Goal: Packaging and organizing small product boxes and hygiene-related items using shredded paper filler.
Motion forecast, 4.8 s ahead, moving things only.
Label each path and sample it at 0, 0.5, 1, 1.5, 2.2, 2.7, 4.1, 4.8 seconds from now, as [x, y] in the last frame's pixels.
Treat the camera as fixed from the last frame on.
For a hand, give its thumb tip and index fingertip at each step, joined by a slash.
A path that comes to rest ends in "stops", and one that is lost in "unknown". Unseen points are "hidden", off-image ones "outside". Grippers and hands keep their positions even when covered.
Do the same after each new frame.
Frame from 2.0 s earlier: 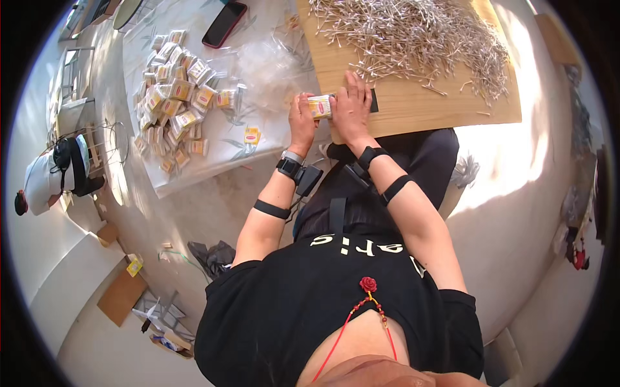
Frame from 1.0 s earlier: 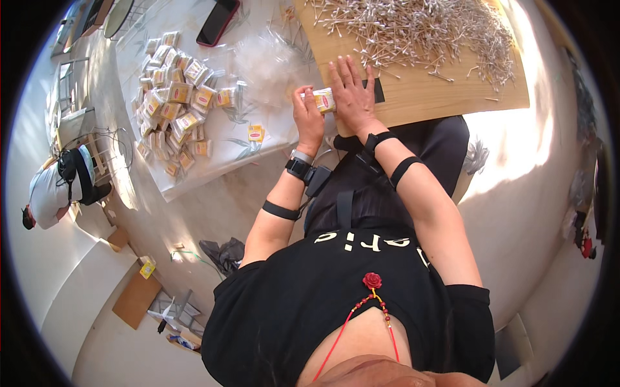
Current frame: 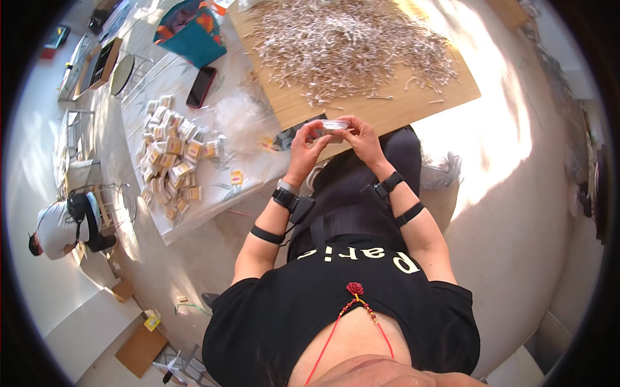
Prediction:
cotton swab packet with yellow label: [334, 128] [359, 126] [358, 128] [354, 128] [357, 131] [358, 128] [358, 128] [357, 123]
left hand: [327, 136]/[322, 123] [354, 125]/[357, 117] [353, 125]/[354, 120] [352, 124]/[350, 123] [355, 126]/[352, 127] [351, 123]/[353, 125] [351, 121]/[354, 125] [349, 118]/[352, 121]
right hand: [335, 131]/[336, 122] [362, 127]/[360, 115] [362, 125]/[359, 118] [359, 125]/[356, 122] [360, 127]/[356, 127] [364, 126]/[357, 126] [366, 127]/[356, 127] [363, 123]/[354, 122]

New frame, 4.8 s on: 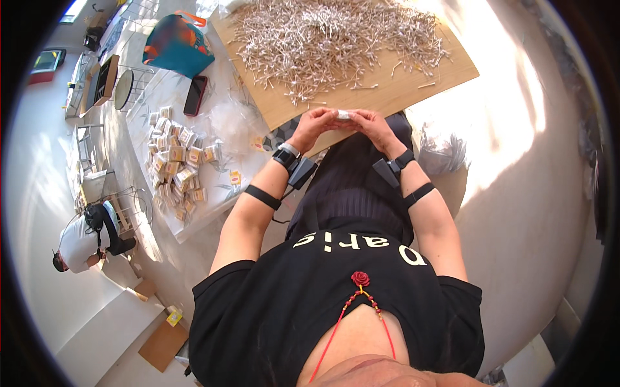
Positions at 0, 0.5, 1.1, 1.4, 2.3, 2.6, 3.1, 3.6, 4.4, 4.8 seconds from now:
cotton swab packet with yellow label: [343, 116] [351, 138] [359, 146] [358, 150] [360, 154] [360, 152] [363, 157] [362, 160] [341, 163] [340, 153]
left hand: [334, 112]/[339, 114] [344, 136]/[346, 128] [345, 139]/[345, 132] [348, 144]/[346, 138] [353, 149]/[353, 146] [350, 146]/[348, 141] [356, 150]/[354, 144] [357, 150]/[357, 146] [335, 135]/[332, 143] [330, 136]/[338, 145]
right hand: [349, 116]/[340, 114] [357, 135]/[354, 126] [367, 144]/[365, 138] [369, 149]/[370, 142] [368, 152]/[369, 147] [374, 150]/[372, 143] [373, 152]/[374, 148] [370, 153]/[373, 150] [353, 142]/[355, 148] [350, 142]/[342, 150]

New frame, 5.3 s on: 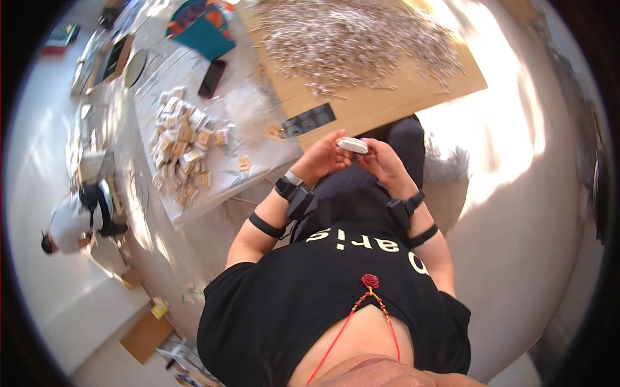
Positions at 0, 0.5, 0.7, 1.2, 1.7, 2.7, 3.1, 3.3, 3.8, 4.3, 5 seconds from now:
cotton swab packet with yellow label: [352, 145] [331, 149] [331, 132] [355, 125] [351, 132] [352, 120] [352, 121] [352, 123] stops
left hand: [341, 131]/[353, 146] [318, 144]/[332, 147] [328, 133]/[331, 120] [348, 123]/[348, 118] [347, 128]/[348, 122] [348, 118]/[347, 108] [349, 120]/[350, 112] [349, 119]/[350, 113] [347, 120]/[348, 118] stops
right hand: [361, 141]/[356, 147] [346, 136]/[345, 145] [342, 130]/[346, 134] [362, 122]/[365, 121] [353, 131]/[352, 122] [355, 119]/[353, 106] [357, 120]/[355, 109] [356, 119]/[354, 111] [356, 121]/[356, 116] [356, 121]/[355, 118] [357, 120]/[351, 121]

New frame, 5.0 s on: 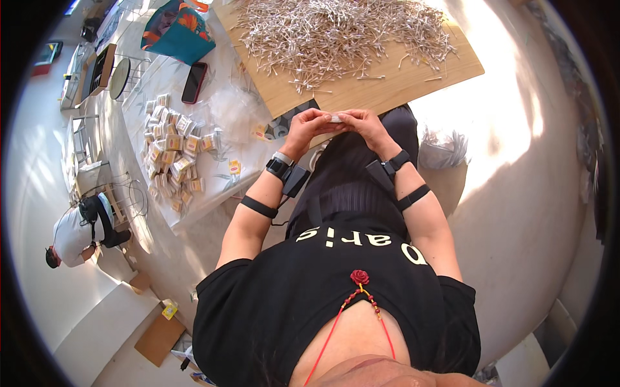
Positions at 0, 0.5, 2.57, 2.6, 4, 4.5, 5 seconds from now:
cotton swab packet with yellow label: [335, 120] [337, 119] hidden hidden [292, 140] [218, 149] [149, 158]
left hand: [327, 115]/[328, 115] [325, 116]/[328, 115] [357, 120]/[362, 100] [357, 120]/[362, 100] [286, 129]/[297, 122] [217, 145]/[222, 136] [157, 157]/[158, 154]
right hand: [340, 113]/[334, 114] [334, 115]/[331, 115] [359, 121]/[356, 129] [358, 121]/[356, 129] [381, 127]/[373, 137] [374, 131]/[371, 140] [369, 130]/[368, 139]

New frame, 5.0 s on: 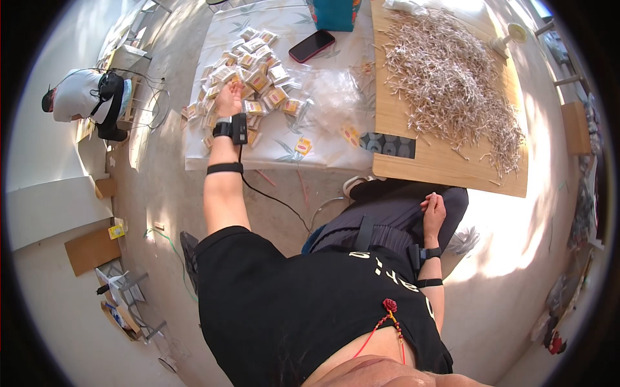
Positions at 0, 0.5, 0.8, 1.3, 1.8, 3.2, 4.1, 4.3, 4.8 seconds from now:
small clear plastic bag: hidden hidden hidden [321, 80] [328, 82] [410, 193] [393, 185] [390, 179] [386, 172]
left hand: [229, 82]/[231, 81] [314, 125]/[314, 121] [326, 117]/[319, 104] [334, 93]/[327, 76] [332, 85]/[331, 84] [406, 186]/[409, 190] [395, 183]/[388, 182] [391, 178]/[386, 176] [387, 173]/[381, 170]
right hand: [434, 193]/[427, 199] [433, 195]/[427, 202] [432, 195]/[426, 201] [431, 195]/[425, 201] [430, 195]/[424, 201] [423, 186]/[419, 186] [397, 181]/[397, 177] [393, 175]/[394, 173] [387, 167]/[387, 169]

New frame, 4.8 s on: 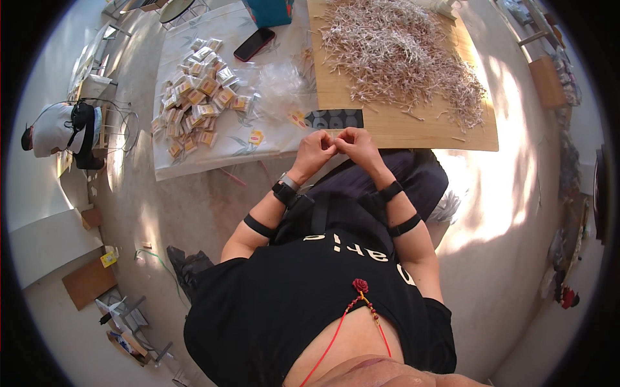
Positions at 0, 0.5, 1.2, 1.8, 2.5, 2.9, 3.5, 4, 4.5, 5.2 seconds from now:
small clear plastic bag: [334, 144] [325, 131] [308, 120] [301, 111] [304, 122] [310, 124] [314, 124] stops
left hand: [336, 145]/[329, 143] [324, 132]/[321, 130] [307, 123]/[303, 123] [297, 114]/[293, 112] [300, 128]/[296, 125] [309, 132]/[306, 129] [318, 132]/[315, 128] stops
right hand: [334, 140]/[336, 142] [327, 129]/[328, 128] [315, 118]/[319, 117] [307, 107]/[309, 99] [308, 114]/[305, 112] [317, 114]/[313, 113] [322, 114]/[316, 111] [329, 110]/[324, 106] [324, 113]/[320, 111] [325, 121]/[325, 120]

